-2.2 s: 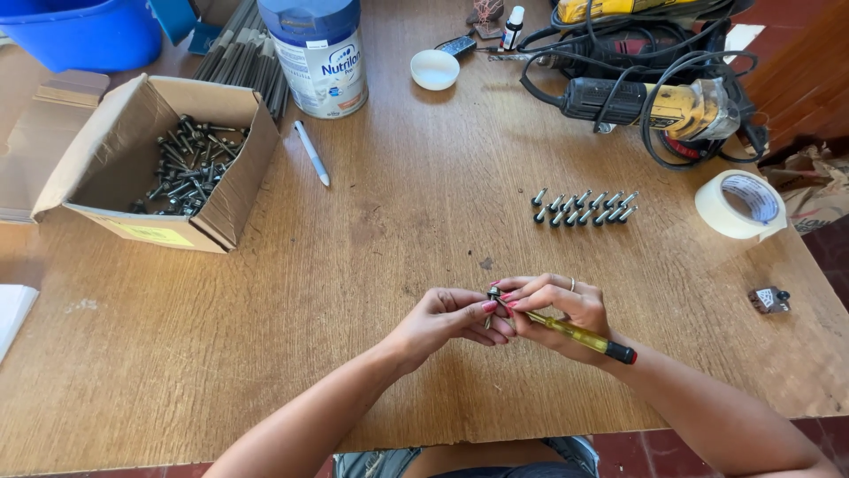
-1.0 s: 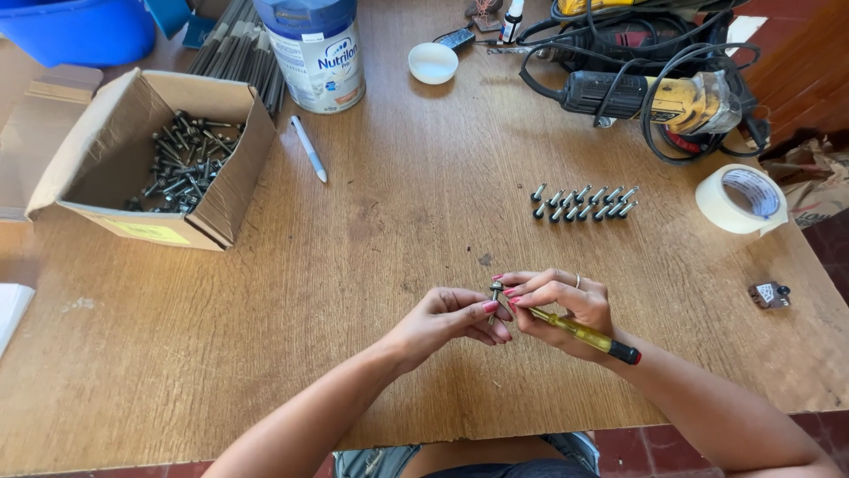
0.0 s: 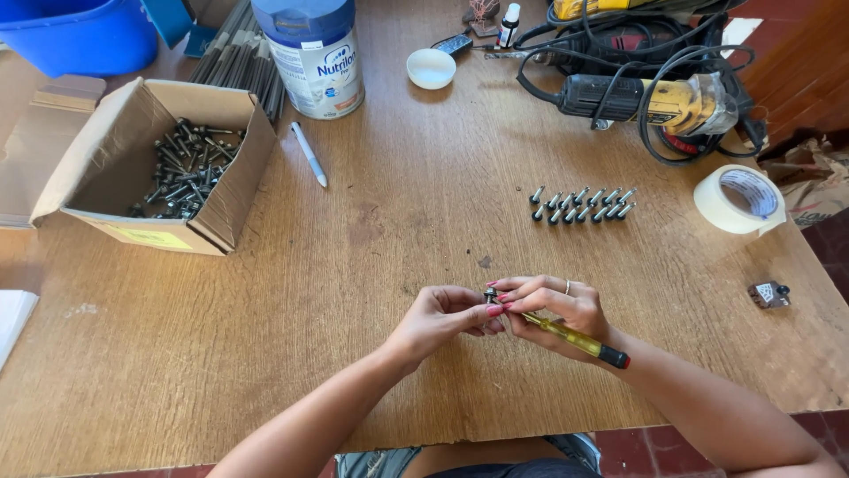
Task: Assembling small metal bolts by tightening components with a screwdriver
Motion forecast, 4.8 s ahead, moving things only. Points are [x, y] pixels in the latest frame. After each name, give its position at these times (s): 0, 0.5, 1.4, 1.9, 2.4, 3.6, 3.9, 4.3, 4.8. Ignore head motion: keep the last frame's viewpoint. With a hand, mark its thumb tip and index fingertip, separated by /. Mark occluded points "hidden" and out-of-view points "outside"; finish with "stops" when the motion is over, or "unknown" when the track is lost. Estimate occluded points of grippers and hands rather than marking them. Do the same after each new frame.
yellow-handled screwdriver: [565, 335] [567, 340] [571, 338] [576, 332] [566, 321] [549, 313] [544, 329] stops
metal bolt with washer: [490, 297] [490, 303] [492, 298] [494, 297] [487, 290] [393, 208] [233, 163] hidden hidden
left hand: [498, 309]/[497, 310] [502, 317]/[501, 313] [497, 309]/[500, 310] [489, 300]/[504, 313] [484, 293]/[500, 304] [402, 217]/[399, 213] [238, 174]/[234, 169] [178, 171]/[165, 179] [501, 184]/[498, 175]
right hand: [505, 309]/[511, 314] [506, 314]/[510, 319] [509, 311]/[512, 316] [510, 308]/[517, 312] [509, 294]/[513, 299] [495, 307]/[495, 302] [493, 329]/[492, 320] [498, 322]/[497, 320] [500, 326]/[499, 322]

